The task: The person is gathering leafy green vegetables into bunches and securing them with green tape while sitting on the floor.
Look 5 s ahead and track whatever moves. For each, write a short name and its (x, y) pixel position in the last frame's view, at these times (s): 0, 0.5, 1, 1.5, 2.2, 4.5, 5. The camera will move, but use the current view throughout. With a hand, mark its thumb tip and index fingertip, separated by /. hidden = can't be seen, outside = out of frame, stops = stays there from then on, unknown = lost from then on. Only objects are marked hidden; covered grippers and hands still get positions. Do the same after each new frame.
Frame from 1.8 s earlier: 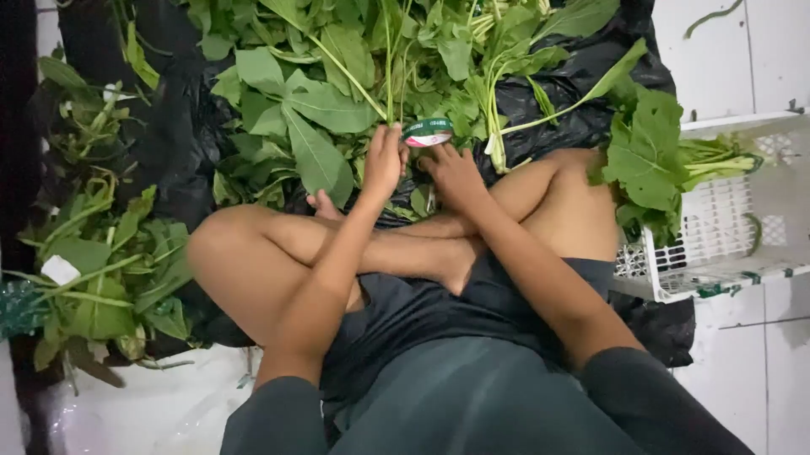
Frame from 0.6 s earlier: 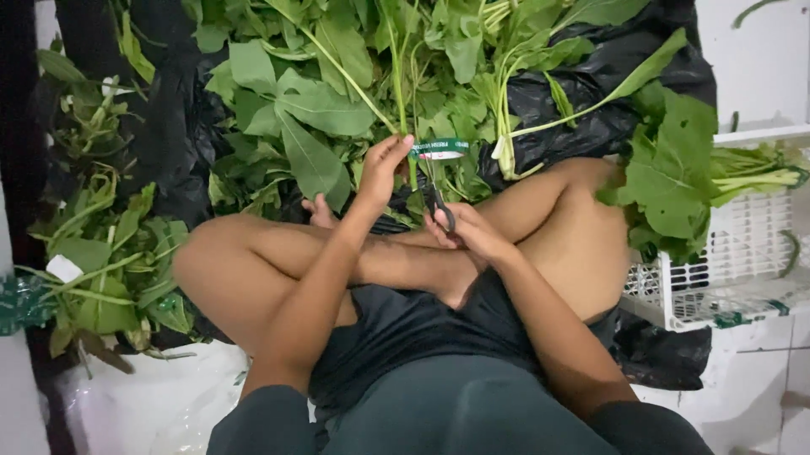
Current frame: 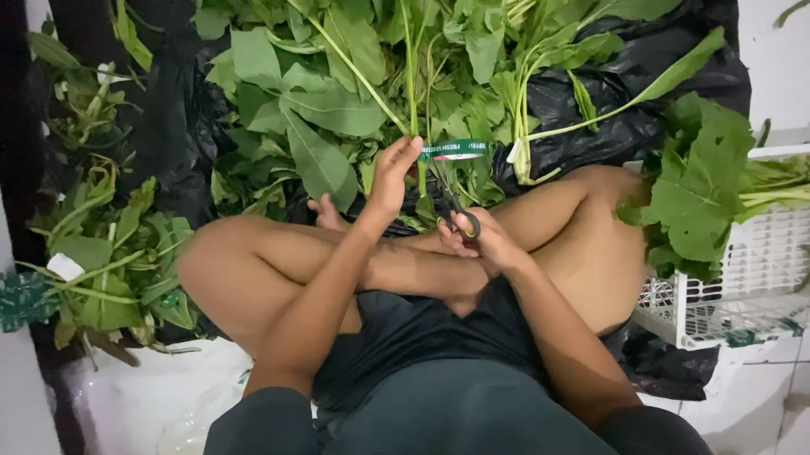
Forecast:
green tape roll: (459, 150) (466, 150) (482, 166) stops
black and green scissors: (453, 206) (450, 202) (440, 201) (453, 176) hidden hidden (414, 172)
bunch of broad-leaved greens: (411, 70) (415, 69) (404, 65) (398, 52) (443, 43) hidden (660, 194)
left hand: (413, 139)/(424, 137) (423, 141)/(427, 167) (409, 134)/(422, 152) (426, 161)/(427, 190) (487, 247)/(468, 262) (624, 247)/(637, 226) (427, 196)/(431, 174)
right hand: (456, 212)/(449, 235) (458, 205)/(447, 232) (442, 214)/(446, 235) (463, 204)/(479, 197) (495, 205)/(481, 188) unknown

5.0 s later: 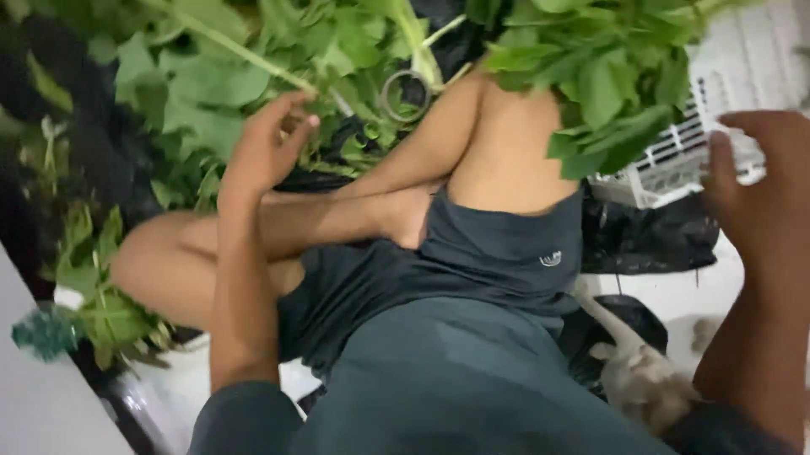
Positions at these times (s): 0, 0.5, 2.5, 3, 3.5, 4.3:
left hand: (313, 123)/(312, 100) (214, 135)/(206, 115) (250, 107)/(247, 107) (248, 103)/(246, 106) (246, 103)/(247, 105) (246, 125)/(243, 103)
right hand: (721, 141)/(729, 124) (623, 68)/(616, 51) unknown

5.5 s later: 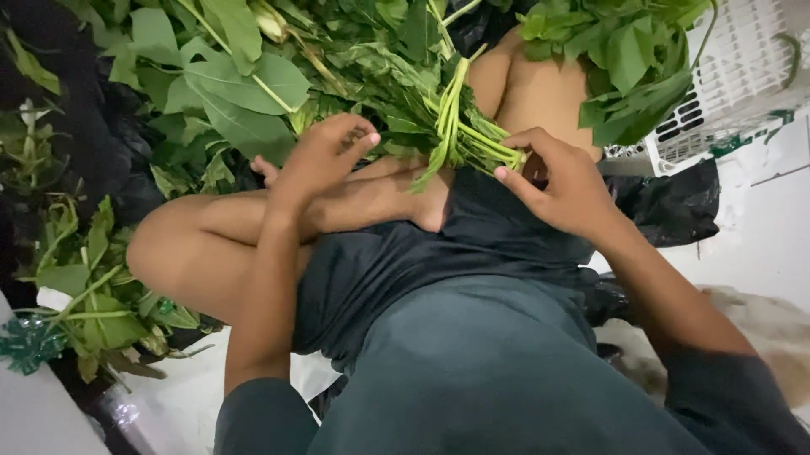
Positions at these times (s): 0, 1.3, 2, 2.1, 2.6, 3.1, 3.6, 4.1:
bunch of greens with bent stems: (424, 101) (415, 99) (431, 86) (433, 84) (403, 91) (282, 49) (316, 45) (327, 51)
left hand: (372, 137)/(371, 133) (382, 114)/(377, 105) (460, 174)/(461, 173) (463, 163)/(474, 162) (391, 127)/(434, 109) (319, 88)/(353, 84) (345, 71)/(316, 89) (389, 111)/(357, 112)
right hand: (501, 173)/(506, 145) (509, 145)/(508, 114) (514, 133)/(505, 112) (516, 130)/(505, 107) (487, 184)/(478, 142) (456, 121)/(438, 118) (402, 112)/(407, 93) (407, 105)/(409, 96)

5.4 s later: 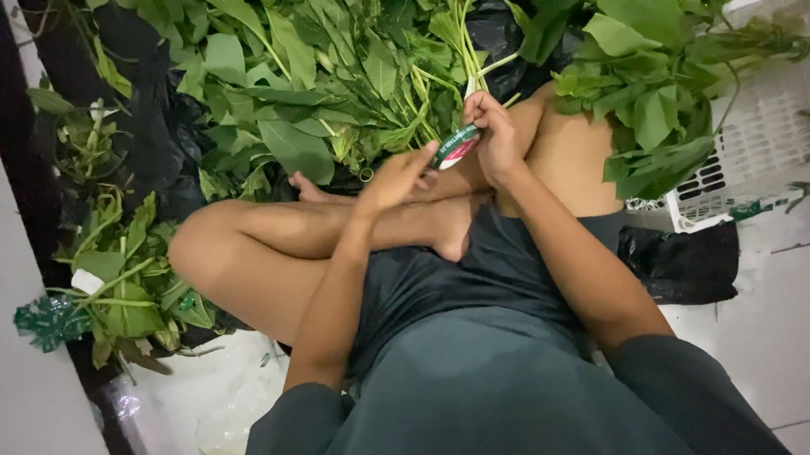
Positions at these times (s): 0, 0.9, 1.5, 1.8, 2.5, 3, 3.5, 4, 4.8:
green tape roll: (457, 147) (439, 114) (427, 135) (416, 130) (422, 129) (421, 126) (408, 128) (420, 130) (425, 163)
left hand: (433, 142)/(433, 162) (418, 130)/(416, 134) (429, 144)/(424, 121) (433, 141)/(408, 121) (434, 142)/(420, 123) (431, 138)/(417, 119) (417, 136)/(399, 115) (414, 135)/(411, 109) (395, 121)/(404, 158)
right hand: (478, 123)/(466, 112) (469, 95)/(449, 82) (450, 108)/(438, 112) (429, 127)/(426, 109) (425, 129)/(425, 115) (428, 126)/(428, 110) (424, 136)/(416, 106) (450, 127)/(432, 117) (411, 164)/(408, 145)

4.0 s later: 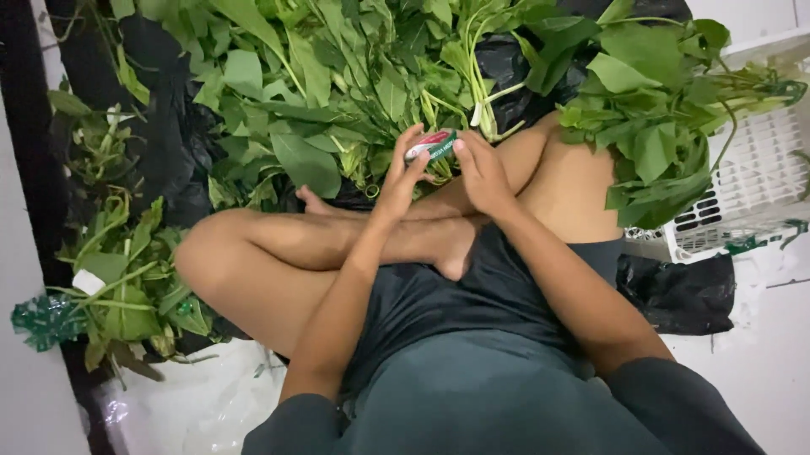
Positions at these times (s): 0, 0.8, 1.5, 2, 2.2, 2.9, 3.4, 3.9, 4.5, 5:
green tape roll: (432, 145) (433, 177) (425, 165) (395, 117) (389, 117) (392, 107) (394, 107) (397, 109) (398, 112) (401, 115)
left hand: (425, 150)/(422, 124) (408, 134)/(414, 171) (412, 132)/(412, 158) (380, 78)/(382, 109) (380, 83)/(383, 106) (387, 79)/(390, 105) (387, 78)/(385, 103) (393, 81)/(393, 102) (393, 85)/(393, 108) (396, 91)/(396, 112)
right hand: (460, 144)/(443, 134) (422, 178)/(420, 159) (418, 165)/(424, 155) (393, 102)/(389, 93) (385, 98)/(382, 87) (384, 92)/(391, 87) (384, 94)/(402, 90) (386, 96)/(398, 91) (387, 92)/(408, 103) (384, 95)/(392, 92)

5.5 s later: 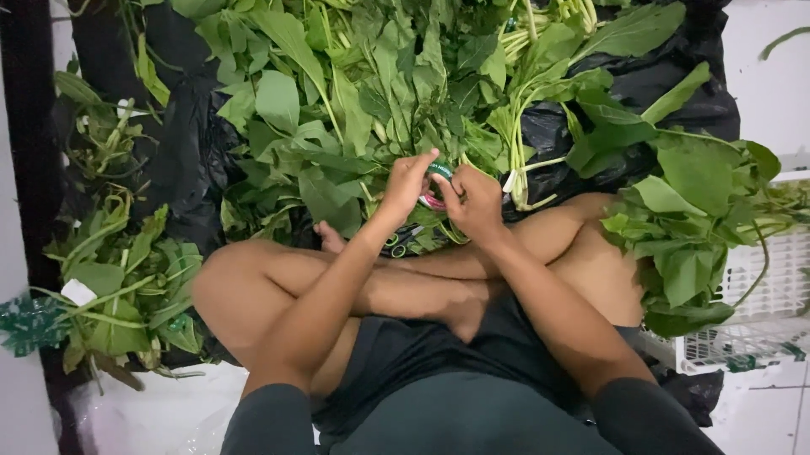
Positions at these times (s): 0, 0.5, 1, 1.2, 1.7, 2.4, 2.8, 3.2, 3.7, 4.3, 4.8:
green tape roll: (438, 187) (442, 185) (455, 164) (462, 157) (448, 148) (452, 162) (456, 175) (467, 187) (451, 231) (430, 257) (430, 257)
left hand: (433, 151)/(427, 175) (435, 151)/(432, 174) (460, 160)/(447, 189) (470, 168)/(454, 194) (473, 170)/(459, 178) (478, 196)/(466, 197) (483, 224)/(472, 224) (481, 226)/(471, 225) (460, 186)/(421, 218) (461, 219)/(459, 196) (439, 202)/(446, 195)
right hand: (437, 176)/(459, 191) (438, 175)/(455, 170) (468, 157)/(476, 154) (477, 161)/(481, 151) (480, 150)/(481, 142) (494, 170)/(491, 168) (500, 191)/(500, 192) (513, 197)/(513, 202) (525, 174)/(514, 187) (478, 186)/(479, 177) (459, 187)/(460, 175)

